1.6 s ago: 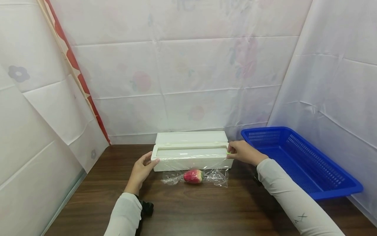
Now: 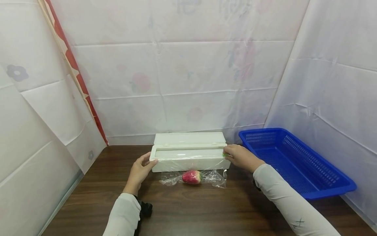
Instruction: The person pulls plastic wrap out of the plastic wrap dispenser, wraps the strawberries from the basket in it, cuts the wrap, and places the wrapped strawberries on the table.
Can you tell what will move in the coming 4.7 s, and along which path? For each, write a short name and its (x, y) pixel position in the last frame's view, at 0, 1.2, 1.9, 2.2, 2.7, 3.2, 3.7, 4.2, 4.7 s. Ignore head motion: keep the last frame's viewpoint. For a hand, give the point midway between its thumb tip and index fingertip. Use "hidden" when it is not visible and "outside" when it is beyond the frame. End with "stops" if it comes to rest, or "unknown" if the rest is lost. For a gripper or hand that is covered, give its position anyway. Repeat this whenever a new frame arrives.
green slide cutter: (225, 155) (219, 154) (219, 154) (218, 154) (216, 155) (214, 155) (211, 155) (208, 154) (205, 155)
right hand: (220, 158) (217, 156) (212, 157) (211, 157) (210, 157) (209, 157) (208, 157) (207, 156) (205, 156)

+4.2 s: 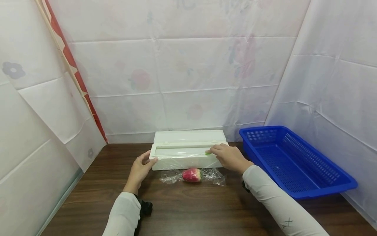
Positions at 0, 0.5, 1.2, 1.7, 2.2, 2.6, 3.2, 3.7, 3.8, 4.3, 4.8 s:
green slide cutter: (208, 153) (205, 153) (206, 154) (206, 153) (206, 154) (204, 154) (202, 153) (199, 153) (199, 153) (196, 153) (194, 154)
right hand: (207, 154) (205, 154) (206, 152) (199, 155) (199, 156) (199, 156) (197, 156) (196, 156) stops

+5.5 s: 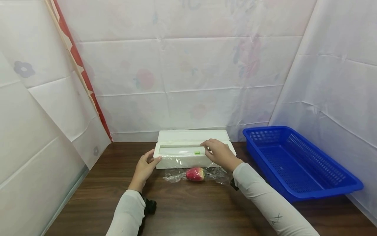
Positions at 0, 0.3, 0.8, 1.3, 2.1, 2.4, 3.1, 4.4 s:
green slide cutter: (197, 153) (197, 152) (198, 153) (197, 153) (195, 153) (193, 152) (189, 153) (184, 153)
right hand: (198, 149) (193, 152) (192, 155) (192, 156) (190, 156) (189, 155) (188, 154) (185, 152)

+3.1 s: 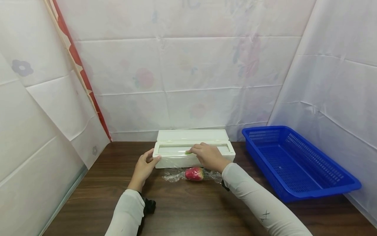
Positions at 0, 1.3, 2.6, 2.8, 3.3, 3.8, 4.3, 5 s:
green slide cutter: (188, 153) (184, 153) (181, 153) (179, 153) (177, 152) (174, 153) stops
right hand: (187, 154) (184, 152) (175, 155) (175, 155) (174, 155) (173, 154) (171, 154) (170, 150)

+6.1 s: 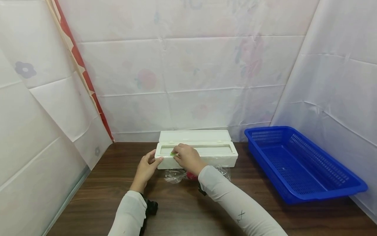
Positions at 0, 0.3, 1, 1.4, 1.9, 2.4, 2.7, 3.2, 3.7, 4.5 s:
green slide cutter: (173, 154) (171, 154) (167, 154) (167, 154) (166, 155) (164, 154) (164, 155) (161, 154) stops
right hand: (168, 156) (166, 156) (165, 156) (163, 155) (160, 156) (160, 156) (160, 156) (158, 156) (156, 157) (175, 140)

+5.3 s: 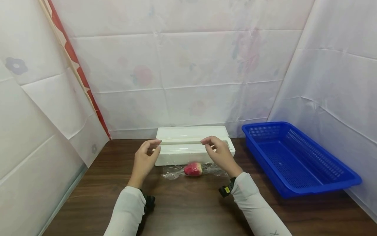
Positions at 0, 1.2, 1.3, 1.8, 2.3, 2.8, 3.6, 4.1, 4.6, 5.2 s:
strawberry in clear plastic wrap: (193, 170) (193, 169) (193, 169) (193, 171) (194, 174) (196, 178) (196, 181) stops
left hand: (155, 144) (181, 171) (181, 173) (182, 175) (184, 178) (183, 180) (183, 184) (182, 186) (179, 184) (183, 180)
right hand: (198, 143) (194, 170) (194, 170) (194, 172) (195, 176) (196, 179) (195, 183) (195, 182) (194, 179) (194, 178)

